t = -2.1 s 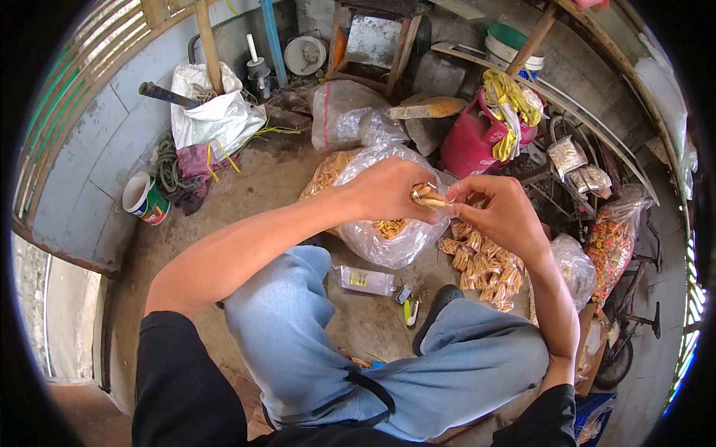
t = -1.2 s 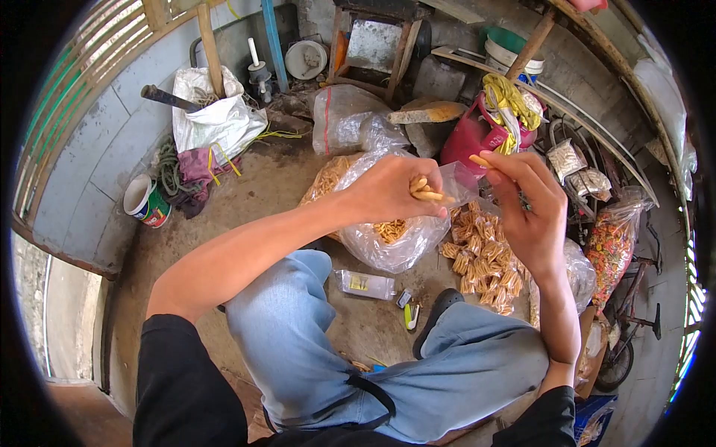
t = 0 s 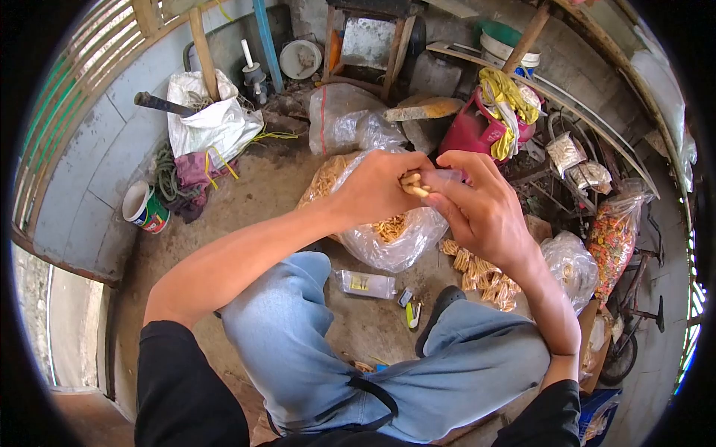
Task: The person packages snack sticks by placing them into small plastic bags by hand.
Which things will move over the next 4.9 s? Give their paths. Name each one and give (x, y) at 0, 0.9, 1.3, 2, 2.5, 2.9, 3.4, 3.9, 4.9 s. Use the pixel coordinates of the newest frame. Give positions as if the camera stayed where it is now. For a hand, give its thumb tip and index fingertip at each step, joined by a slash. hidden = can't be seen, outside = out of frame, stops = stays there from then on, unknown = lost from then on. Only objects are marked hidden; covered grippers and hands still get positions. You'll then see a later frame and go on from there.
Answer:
small clear bag of snack sticks: (420, 183) (408, 187) (367, 173) (360, 167) (365, 168) (373, 169) (374, 171) (410, 195) (432, 213)
few loose snack sticks: hidden hidden hidden hidden hidden hidden (407, 186) (464, 153) hidden
left hand: (437, 201)/(430, 177) (416, 217)/(416, 196) (377, 199)/(377, 184) (369, 186)/(368, 174) (376, 185)/(374, 175) (384, 188)/(382, 176) (384, 190)/(382, 179) (412, 221)/(410, 203) (423, 244)/(426, 221)
right hand: (437, 197)/(437, 182) (437, 182)/(439, 174) (406, 147)/(404, 145) (386, 213)/(392, 210) (407, 209)/(407, 203) (395, 221)/(390, 215) (408, 193)/(407, 192) (473, 159)/(467, 149) (458, 205)/(458, 190)

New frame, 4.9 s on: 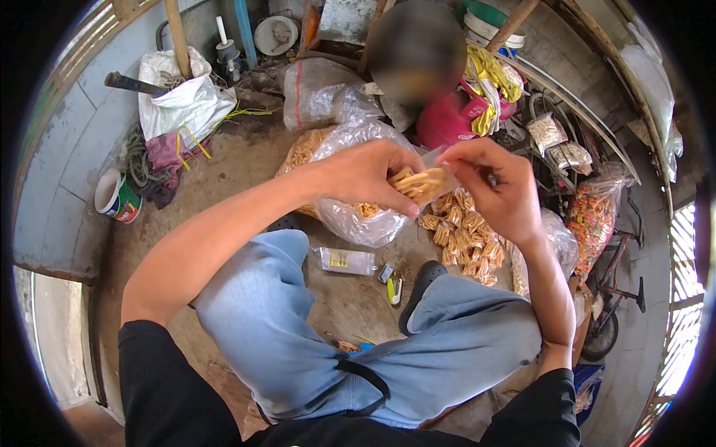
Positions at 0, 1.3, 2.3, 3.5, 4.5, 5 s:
small clear bag of snack sticks: (423, 182) (417, 169) (409, 161) (423, 170) (446, 158) (446, 162)
left hand: (413, 215)/(415, 191) (427, 150)/(429, 156) (421, 123)/(425, 140) (438, 141)/(438, 138) (453, 124)/(456, 124) (454, 129)/(453, 130)
right hand: (451, 174)/(451, 158) (454, 164)/(454, 157) (440, 158)/(442, 156) (452, 148)/(460, 135) (470, 138)/(470, 135) (466, 134)/(465, 130)

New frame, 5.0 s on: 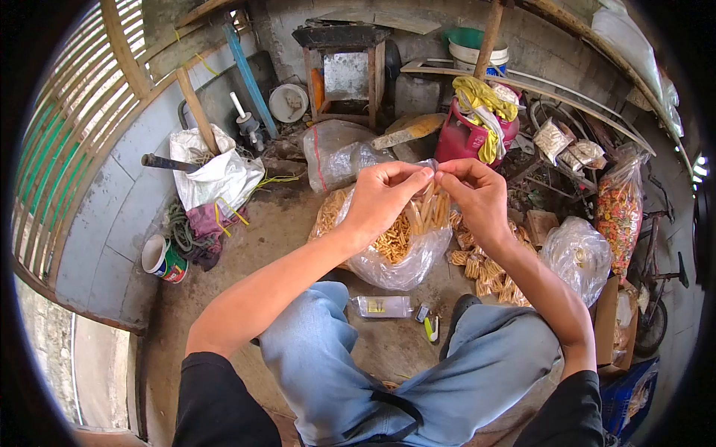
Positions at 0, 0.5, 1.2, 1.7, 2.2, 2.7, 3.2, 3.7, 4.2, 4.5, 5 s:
left hand: (426, 176)/(428, 176) (415, 161)/(423, 173) (427, 180)/(427, 179) (415, 164)/(419, 162) (428, 182)/(431, 172) (434, 188)/(445, 170) (433, 189)/(437, 186) (429, 189)/(432, 190) (428, 188)/(434, 184) (424, 177)/(434, 177) (426, 169)/(431, 176)
right hand: (441, 176)/(441, 172) (442, 195)/(431, 175) (430, 194)/(425, 186) (438, 175)/(434, 174) (444, 174)/(440, 173) (445, 173)/(439, 166) (449, 177)/(443, 172) (442, 184)/(437, 179) (441, 185)/(437, 178) (445, 179)/(444, 172) (450, 170)/(449, 166)

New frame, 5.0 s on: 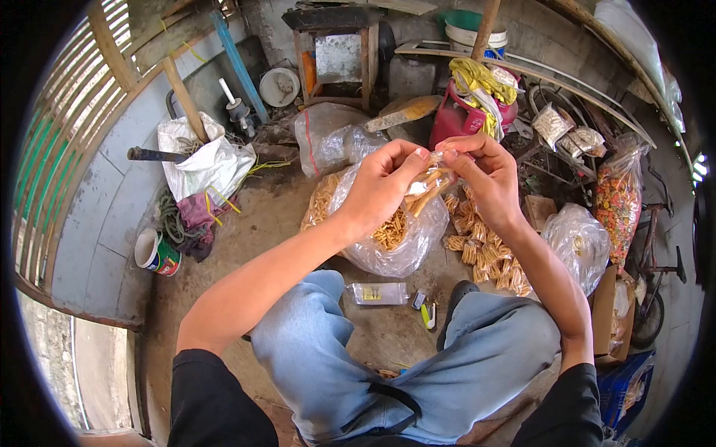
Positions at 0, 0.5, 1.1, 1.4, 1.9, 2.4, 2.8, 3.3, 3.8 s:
small clear bag of snack sticks: (427, 187) (428, 186) (433, 186) (431, 198) (425, 207) (419, 202) (419, 189) (409, 186) (411, 189)
left hand: (424, 153)/(428, 160) (432, 160)/(428, 158) (426, 155)/(427, 153) (433, 159)/(432, 154) (425, 176)/(421, 185) (429, 173)/(432, 173) (423, 156)/(433, 160) (416, 152)/(421, 155) (426, 165)/(425, 168)
right hand: (449, 154)/(448, 150) (451, 152)/(457, 152) (447, 162)/(450, 158) (448, 161)/(451, 155) (438, 174)/(437, 167) (441, 170)/(437, 160) (457, 175)/(442, 163) (452, 179)/(433, 168) (435, 167)/(436, 162)

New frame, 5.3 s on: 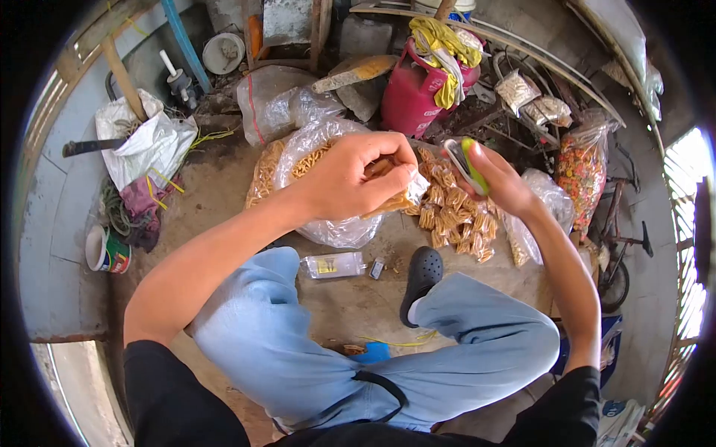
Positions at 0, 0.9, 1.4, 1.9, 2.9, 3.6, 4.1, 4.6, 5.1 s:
small clear bag of snack sticks: (401, 188) (388, 200) (394, 202) (396, 204) (402, 149) (414, 157) (440, 155) (460, 241) (450, 221)
lime green stapler: (468, 165) (445, 220) (446, 219) (443, 216) (429, 182) (452, 184) (477, 168) (470, 256) (456, 238)
left hand: (411, 174)/(402, 175) (398, 200)/(394, 198) (406, 202)/(401, 199) (409, 199)/(402, 196) (395, 123)/(403, 127) (424, 151)/(421, 146) (414, 177)/(389, 193) (379, 232)/(363, 218) (386, 231)/(371, 217)
right hand: (469, 146)/(445, 160) (422, 253)/(422, 204) (422, 251)/(425, 205) (417, 240)/(425, 202) (388, 185)/(389, 174) (419, 188)/(420, 189) (449, 157)/(447, 164) (460, 239)/(460, 245) (451, 217)/(450, 222)

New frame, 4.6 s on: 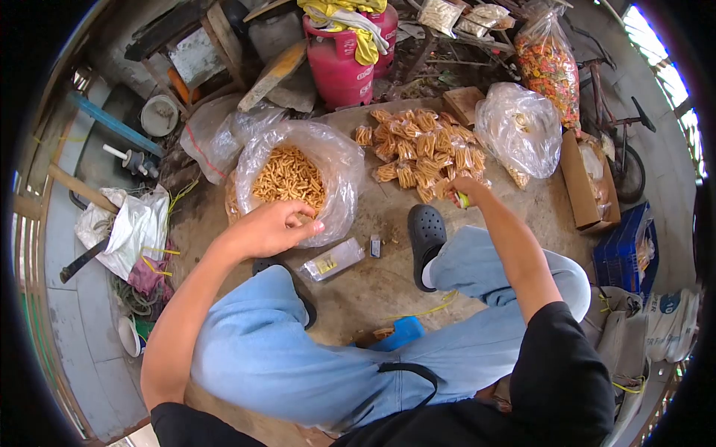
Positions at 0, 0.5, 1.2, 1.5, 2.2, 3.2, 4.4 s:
small clear bag of snack sticks: (445, 188) (428, 171) hidden hidden hidden hidden hidden
lime green stapler: (462, 199) (440, 186) (390, 245) (391, 247) stops
empty small clear plastic bag: hidden hidden hidden hidden hidden (341, 259) (377, 214)
left hand: (322, 227)/(311, 217) (328, 223)/(319, 213) (299, 238)/(294, 224) (288, 243)/(282, 230) (280, 242)/(273, 228) unknown
right hand: (445, 185)/(447, 192) (426, 167)/(429, 173) (389, 255)/(396, 238) (384, 248)/(389, 235) (353, 248)/(354, 244) (347, 253)/(348, 253) (382, 207)/(386, 207)

